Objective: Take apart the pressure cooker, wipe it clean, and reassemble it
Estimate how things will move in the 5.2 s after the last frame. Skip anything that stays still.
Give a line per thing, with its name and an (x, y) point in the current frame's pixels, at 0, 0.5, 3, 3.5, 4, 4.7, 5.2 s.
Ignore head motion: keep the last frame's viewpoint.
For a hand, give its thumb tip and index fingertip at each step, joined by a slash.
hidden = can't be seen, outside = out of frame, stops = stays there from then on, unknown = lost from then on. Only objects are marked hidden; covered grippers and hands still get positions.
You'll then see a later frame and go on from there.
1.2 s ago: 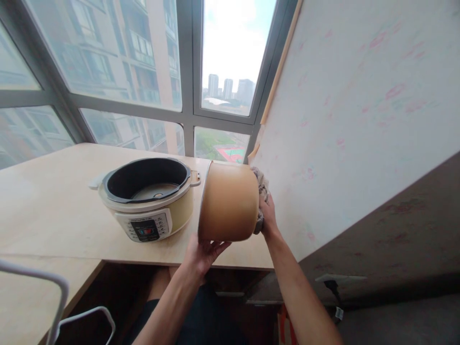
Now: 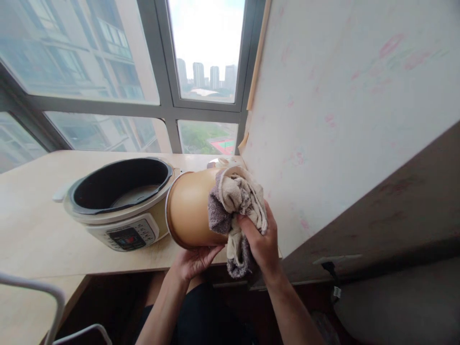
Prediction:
gold inner pot with dark interior: (198, 209) (211, 202) (232, 181) (125, 125) (75, 153) (114, 178) (126, 186)
grey and beige cloth: (237, 213) (281, 206) (248, 212) stops
left hand: (207, 233)/(213, 221) (195, 237)/(189, 229) (180, 199)/(182, 183) (39, 123)/(58, 125) outside/(20, 153) (63, 185)/(70, 185) (82, 194)/(78, 182)
right hand: (241, 214)/(247, 194) (281, 202)/(287, 189) unknown

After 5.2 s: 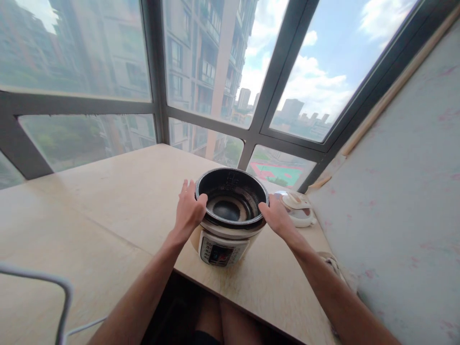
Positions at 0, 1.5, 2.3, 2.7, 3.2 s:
left hand: (203, 195)/(198, 181) (198, 188)/(200, 182) (196, 187)/(198, 184) (199, 189)/(203, 188) (195, 191)/(200, 187)
right hand: (263, 204)/(262, 204) (262, 199)/(257, 199) (271, 197)/(260, 200) (273, 202)/(265, 192) (275, 205)/(270, 198)

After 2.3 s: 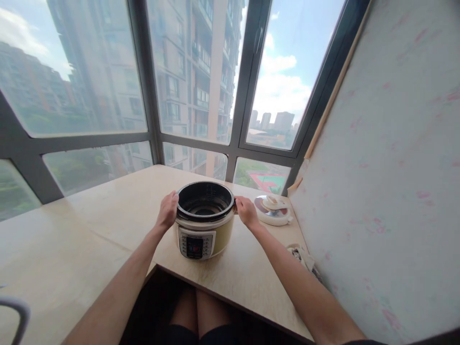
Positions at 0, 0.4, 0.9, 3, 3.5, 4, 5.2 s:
gold inner pot with dark interior: (206, 201) (205, 203) (205, 203) (207, 204) (219, 209) (242, 209) (243, 209)
cream pressure cooker body: (205, 227) (204, 227) (204, 228) (201, 229) (213, 233) (237, 236) (237, 240)
right hand: (237, 198)/(231, 202) (240, 202)/(237, 196) (241, 204)/(240, 201) (239, 210)/(234, 212) (252, 212)/(250, 219) (277, 218)/(273, 221) (268, 199)/(271, 196)

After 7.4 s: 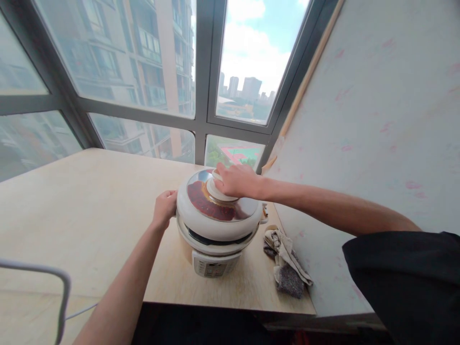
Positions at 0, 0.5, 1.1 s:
right hand: (216, 181)/(220, 172) (214, 190)/(216, 180) (213, 191)/(217, 182)

